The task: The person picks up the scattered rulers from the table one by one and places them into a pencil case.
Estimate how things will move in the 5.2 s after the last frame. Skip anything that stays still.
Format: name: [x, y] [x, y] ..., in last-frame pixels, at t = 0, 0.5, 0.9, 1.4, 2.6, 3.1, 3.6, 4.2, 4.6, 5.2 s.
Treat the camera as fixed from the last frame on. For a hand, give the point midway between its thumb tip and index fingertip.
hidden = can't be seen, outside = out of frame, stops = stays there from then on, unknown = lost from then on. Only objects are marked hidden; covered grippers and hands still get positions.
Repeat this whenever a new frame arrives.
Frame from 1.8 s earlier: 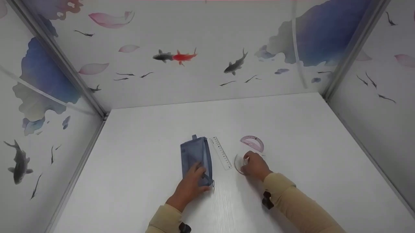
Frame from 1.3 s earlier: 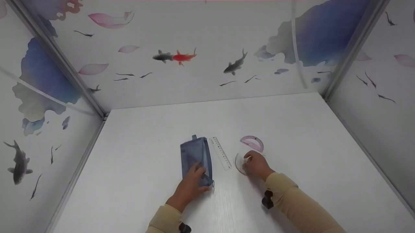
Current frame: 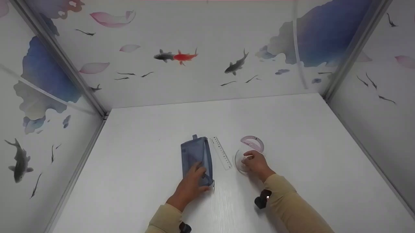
clear protractor: [241, 161] [239, 160] [236, 157] [228, 156] [217, 156] [214, 156] [210, 157] hidden hidden hidden
right hand: [246, 159] [244, 157] [240, 155] [233, 153] [223, 155] [219, 155] [215, 157] [214, 158] [213, 158] [216, 156]

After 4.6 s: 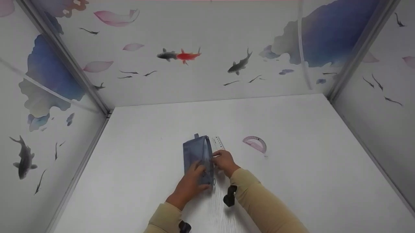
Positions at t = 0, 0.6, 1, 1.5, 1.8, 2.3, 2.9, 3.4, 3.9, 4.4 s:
right hand: [214, 158] [218, 156] [223, 155] [230, 156] [232, 155] [236, 154] [239, 152] [245, 149] [247, 148] [253, 144]

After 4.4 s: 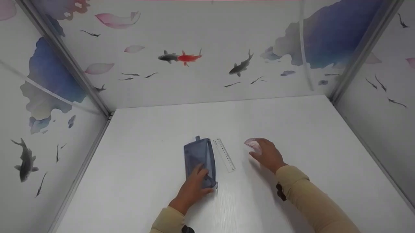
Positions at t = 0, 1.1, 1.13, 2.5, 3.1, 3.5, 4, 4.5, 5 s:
right hand: [255, 147] [264, 142] [264, 142] [262, 142] [261, 144] [261, 144] [262, 144] [266, 145] [268, 146]

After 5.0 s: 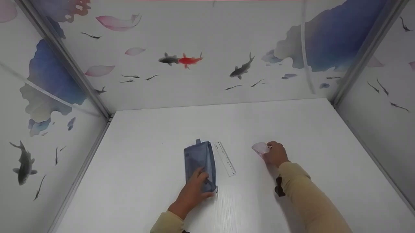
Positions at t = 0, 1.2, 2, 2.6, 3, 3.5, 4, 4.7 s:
pink protractor: [261, 149] [263, 152] [259, 151] [251, 153] [244, 154] [235, 155] [228, 155] [219, 157]
right hand: [269, 150] [268, 152] [263, 151] [255, 154] [248, 155] [239, 157] [232, 157] [224, 159]

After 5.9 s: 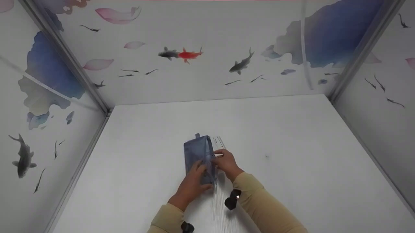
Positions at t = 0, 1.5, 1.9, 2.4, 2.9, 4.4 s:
right hand: [216, 157] [225, 155] [227, 155] [229, 154] [232, 153] [228, 156]

